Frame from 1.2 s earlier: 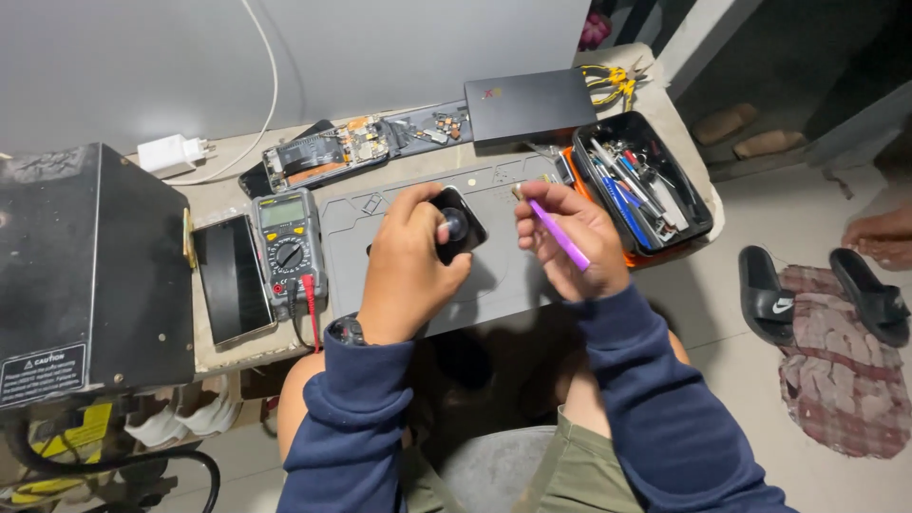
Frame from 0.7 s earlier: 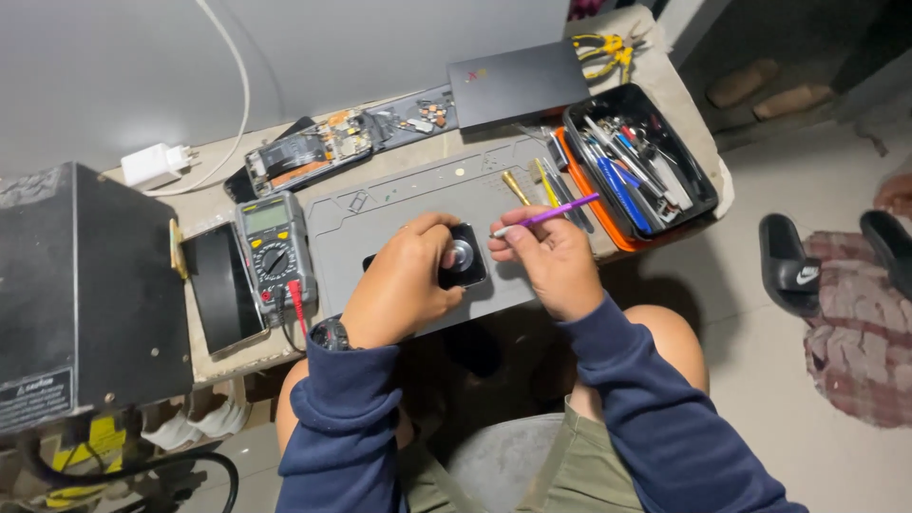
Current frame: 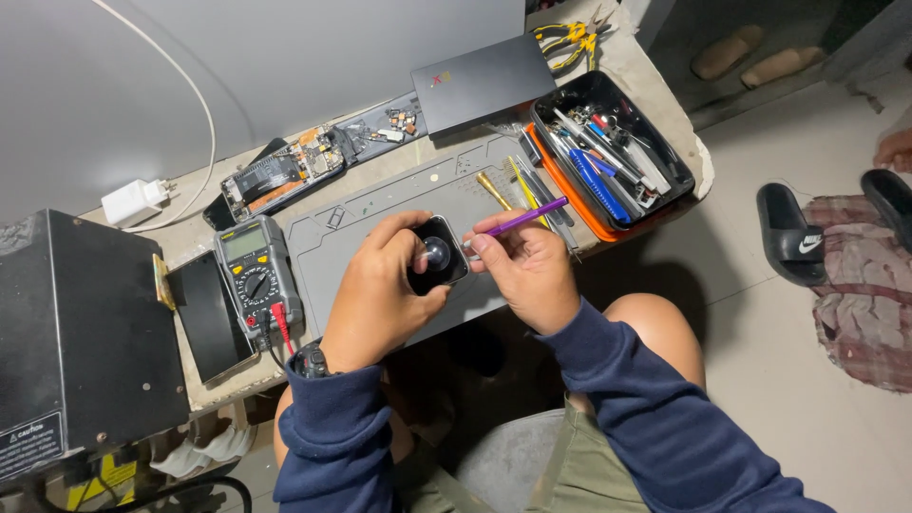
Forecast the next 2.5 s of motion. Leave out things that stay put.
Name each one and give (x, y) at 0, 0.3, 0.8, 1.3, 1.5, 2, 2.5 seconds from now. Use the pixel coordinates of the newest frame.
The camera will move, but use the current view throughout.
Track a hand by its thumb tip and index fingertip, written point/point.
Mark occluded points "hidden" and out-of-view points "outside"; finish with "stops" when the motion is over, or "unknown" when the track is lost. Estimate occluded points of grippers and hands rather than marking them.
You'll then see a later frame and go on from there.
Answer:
purple-handled precision knife: (519, 221) (517, 225) (513, 226) (471, 260) (503, 229) (482, 260) (518, 235)
right hand: (475, 237)/(475, 229) (476, 239)/(475, 230) (474, 241)/(474, 235) (459, 252)/(450, 249) (469, 243)/(467, 236) (459, 249)/(452, 246) (469, 242)/(470, 232)

